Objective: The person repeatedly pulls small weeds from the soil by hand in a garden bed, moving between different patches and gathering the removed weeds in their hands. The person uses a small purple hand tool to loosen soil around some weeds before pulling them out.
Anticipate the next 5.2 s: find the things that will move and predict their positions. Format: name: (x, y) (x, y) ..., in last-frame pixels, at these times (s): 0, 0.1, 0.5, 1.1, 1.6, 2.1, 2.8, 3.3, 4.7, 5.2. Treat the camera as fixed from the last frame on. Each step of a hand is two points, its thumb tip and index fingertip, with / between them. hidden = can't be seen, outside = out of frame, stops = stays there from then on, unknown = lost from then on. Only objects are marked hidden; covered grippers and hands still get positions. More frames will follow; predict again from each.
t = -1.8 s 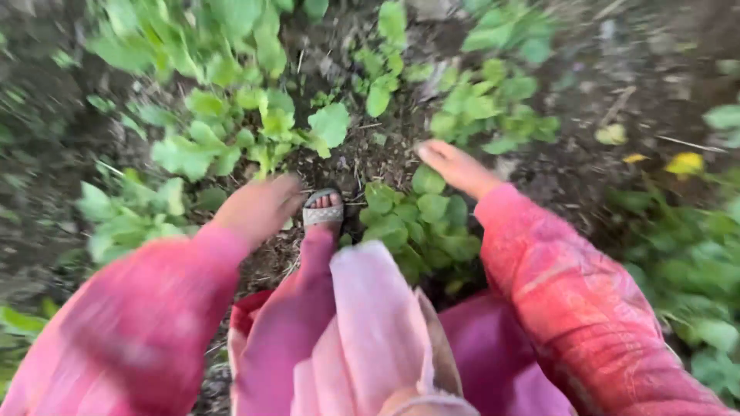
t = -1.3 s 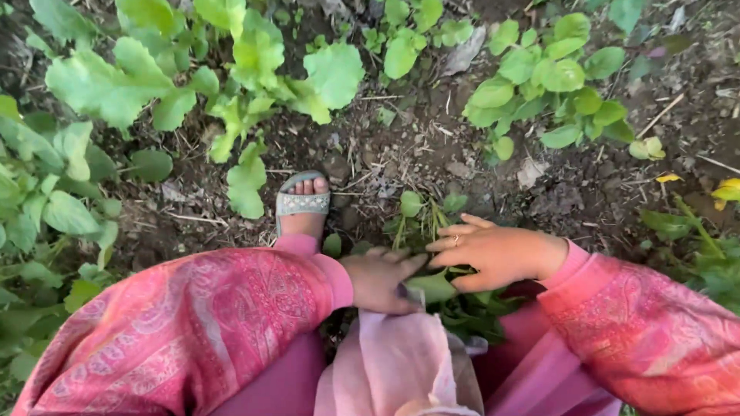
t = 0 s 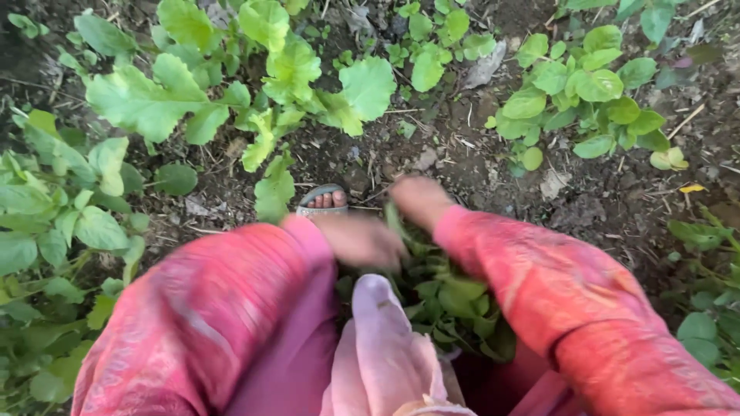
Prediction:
bunch of small green and purple weeds: hidden hidden hidden (350, 135) (328, 139) (305, 159) (289, 153) hidden (221, 147) (374, 160)
left hand: (368, 193)/(370, 183) (376, 195)/(381, 194) (281, 145)/(274, 103) (272, 184)/(258, 123) (274, 183)/(259, 123) (311, 218)/(304, 207) (277, 174)/(289, 151) (299, 137)/(306, 111) (240, 147)/(236, 145) (378, 155)/(377, 150)
right hand: (401, 201)/(398, 205) (405, 195)/(402, 199) (406, 148)/(397, 143) (344, 146)/(350, 139) (321, 145)/(324, 139) (298, 171)/(289, 149) (309, 167)/(298, 151) (332, 166)/(308, 139) (338, 152)/(335, 137) (365, 103)/(378, 101)

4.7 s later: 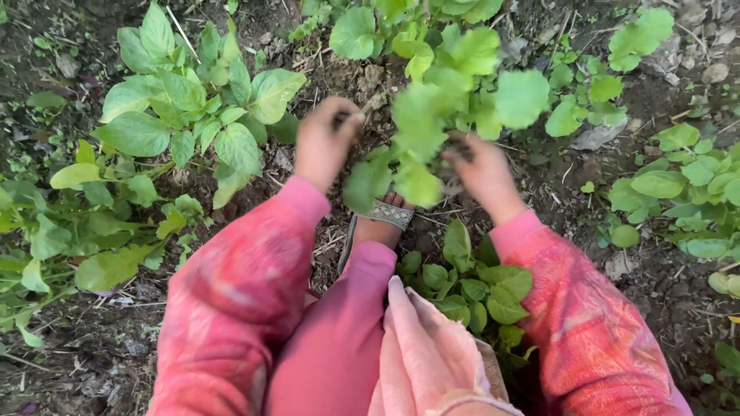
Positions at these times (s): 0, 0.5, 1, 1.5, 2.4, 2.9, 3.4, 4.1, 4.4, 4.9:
bunch of small green and purple weeds: (350, 118) (475, 181) (456, 148) (338, 142) hidden hidden hidden (343, 111) (399, 178) hidden
left hand: (367, 124)/(364, 121) (484, 179)/(480, 173) (449, 145)/(461, 135) (347, 139)/(341, 148) (303, 91)/(292, 53) (323, 99)/(312, 53) (339, 98)/(329, 55) (331, 85)/(356, 94) (388, 164)/(410, 188) (512, 224)/(515, 229)
right hand: (448, 162)/(448, 147) (517, 128)/(535, 131) (455, 166)/(456, 158) (352, 186)/(349, 179) (376, 97)/(367, 72) (394, 63)/(388, 65) (386, 71)/(376, 70) (362, 102)/(362, 96) (394, 198)/(397, 195) outside/(708, 183)

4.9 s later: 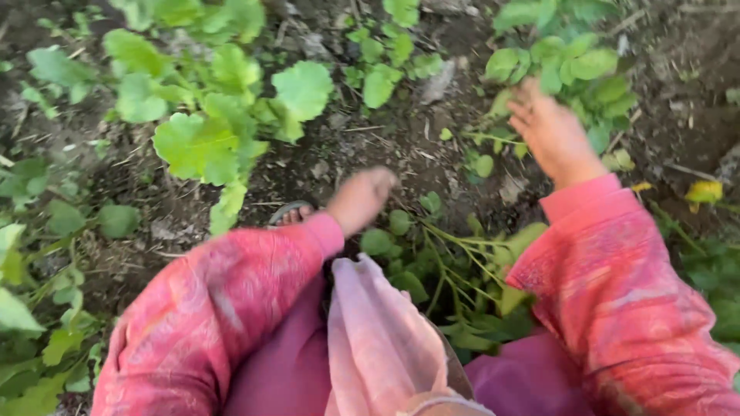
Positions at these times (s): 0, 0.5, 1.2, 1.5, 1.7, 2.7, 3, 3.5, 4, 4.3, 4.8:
bunch of small green and purple weeds: hidden hidden hidden (404, 147) (393, 152) (355, 183) (351, 190) stops
left hand: (389, 187)/(396, 191) (388, 125)/(403, 86) (401, 142)/(399, 110) (410, 123)/(415, 132) (393, 123)/(403, 140) (353, 161)/(365, 163) (350, 167)/(362, 170) stops
right hand: (537, 80)/(521, 84) (489, 110)/(481, 101) (444, 109)/(449, 117) (424, 134)/(424, 129) (403, 132)/(404, 120) (459, 101)/(461, 76) (468, 110)/(473, 94) (465, 90)/(468, 86) (434, 59)/(436, 48) (424, 90)/(428, 73) (415, 130)/(413, 129)

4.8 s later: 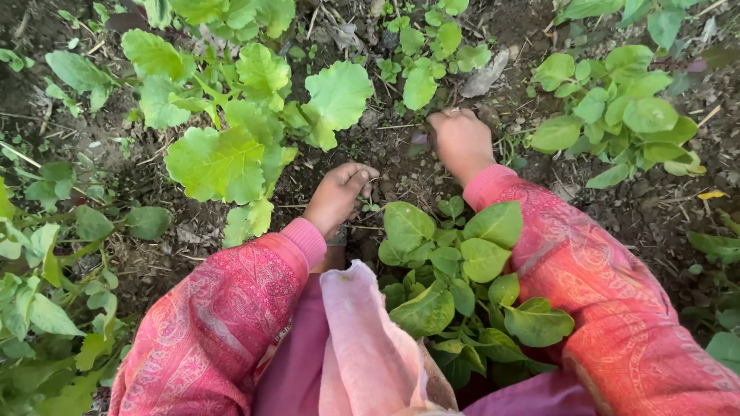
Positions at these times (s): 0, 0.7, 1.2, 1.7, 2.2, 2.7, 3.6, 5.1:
bunch of small green and purple weeds: (367, 200) (366, 195) (344, 176) (368, 141) (348, 152) (339, 164) (352, 163) (247, 94)
left hand: (363, 172)/(376, 174) (363, 169)/(375, 170) (339, 160)/(348, 166) (372, 158)/(372, 155) (349, 161)/(354, 157) (333, 160)/(345, 166) (337, 142)/(350, 152) (266, 102)/(262, 115)
right hand: (439, 133)/(437, 131) (409, 145)/(417, 148) (424, 133)/(436, 125) (372, 166)/(379, 161) (415, 132)/(425, 113) (420, 127)/(430, 119) (356, 179)/(356, 174) (357, 83)/(361, 79)

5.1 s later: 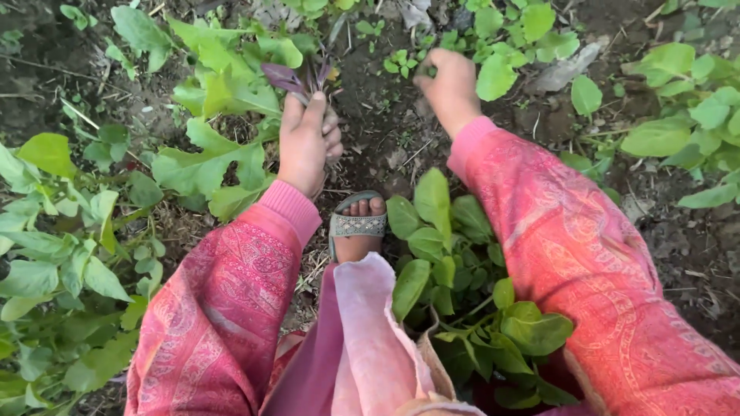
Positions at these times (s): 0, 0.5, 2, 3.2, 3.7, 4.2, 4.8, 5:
left hand: (321, 94)/(316, 106) (330, 95)/(327, 103) (319, 95)/(332, 102) (320, 99)/(335, 106) stops
right hand: (414, 78)/(419, 74) (379, 79)/(387, 64) (334, 149)/(334, 144) (394, 78)/(397, 66) (396, 41)/(399, 35) (392, 52)/(395, 52) (378, 47)/(380, 30) (366, 62)/(366, 56)

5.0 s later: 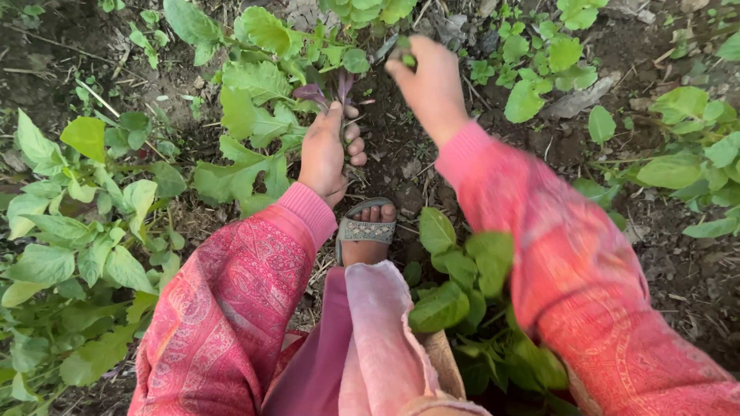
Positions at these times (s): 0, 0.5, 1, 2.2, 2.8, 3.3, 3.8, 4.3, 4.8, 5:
bunch of small green and purple weeds: (328, 94) (343, 89) hidden (372, 128) (351, 142) (351, 156) (342, 151) (337, 151) (342, 150) (346, 147)
left hand: (337, 100)/(353, 113) (347, 103)/(361, 119) (362, 263)/(367, 253) (371, 130)/(379, 148) (361, 146)/(361, 155) (357, 166)/(359, 178) (352, 167)/(352, 178) (349, 165)/(349, 177) (354, 165)/(353, 178) (351, 163)/(361, 178)
right hand: (383, 69)/(384, 64) (403, 101)/(404, 92) (454, 87)/(458, 80) (421, 110)/(422, 104) (382, 168)/(384, 156) (418, 87)/(418, 83) (383, 127)/(390, 106) (370, 132)/(382, 117) (377, 122)/(381, 117) (378, 147)/(382, 140)

